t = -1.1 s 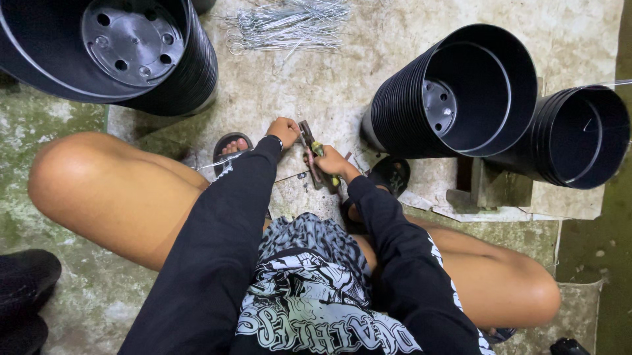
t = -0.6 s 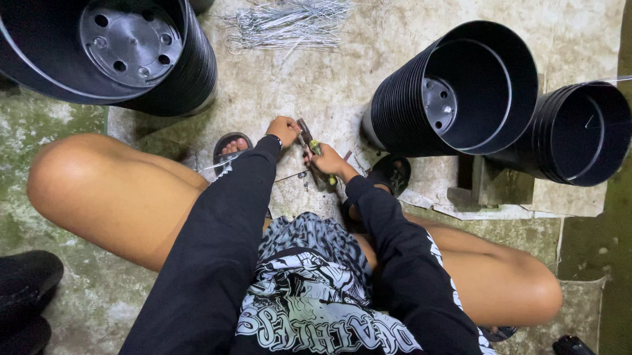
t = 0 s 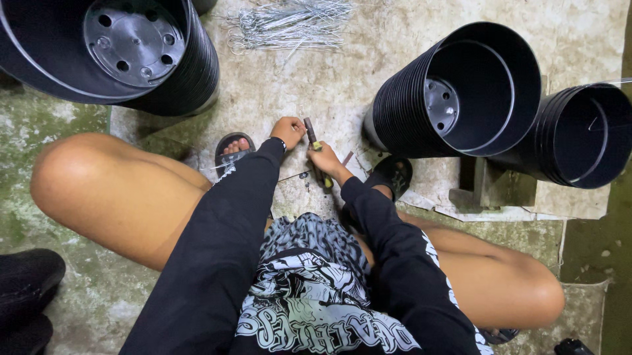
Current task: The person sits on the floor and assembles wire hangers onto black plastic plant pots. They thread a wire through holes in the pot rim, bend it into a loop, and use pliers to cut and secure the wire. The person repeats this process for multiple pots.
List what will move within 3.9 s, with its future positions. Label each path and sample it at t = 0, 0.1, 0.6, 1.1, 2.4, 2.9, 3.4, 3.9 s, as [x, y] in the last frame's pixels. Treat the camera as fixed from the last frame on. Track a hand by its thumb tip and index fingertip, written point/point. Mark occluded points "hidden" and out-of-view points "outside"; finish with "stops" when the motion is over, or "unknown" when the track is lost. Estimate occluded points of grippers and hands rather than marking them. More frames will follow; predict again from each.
pliers with yellow-green handles: [317, 148] [316, 148] [315, 152] [313, 151] [314, 145] [325, 144] [328, 162] [328, 162]
left hand: [310, 125]/[309, 125] [310, 127]/[308, 126] [311, 130]/[308, 130] [309, 129]/[307, 129] [307, 123]/[307, 124] [309, 123]/[307, 123] [316, 127]/[313, 127] [320, 133]/[317, 132]
right hand: [300, 148]/[303, 146] [299, 148]/[301, 148] [302, 147]/[302, 147] [296, 149]/[303, 150] [298, 141]/[301, 146] [317, 144]/[333, 135] [306, 125]/[305, 123] [312, 127]/[313, 127]

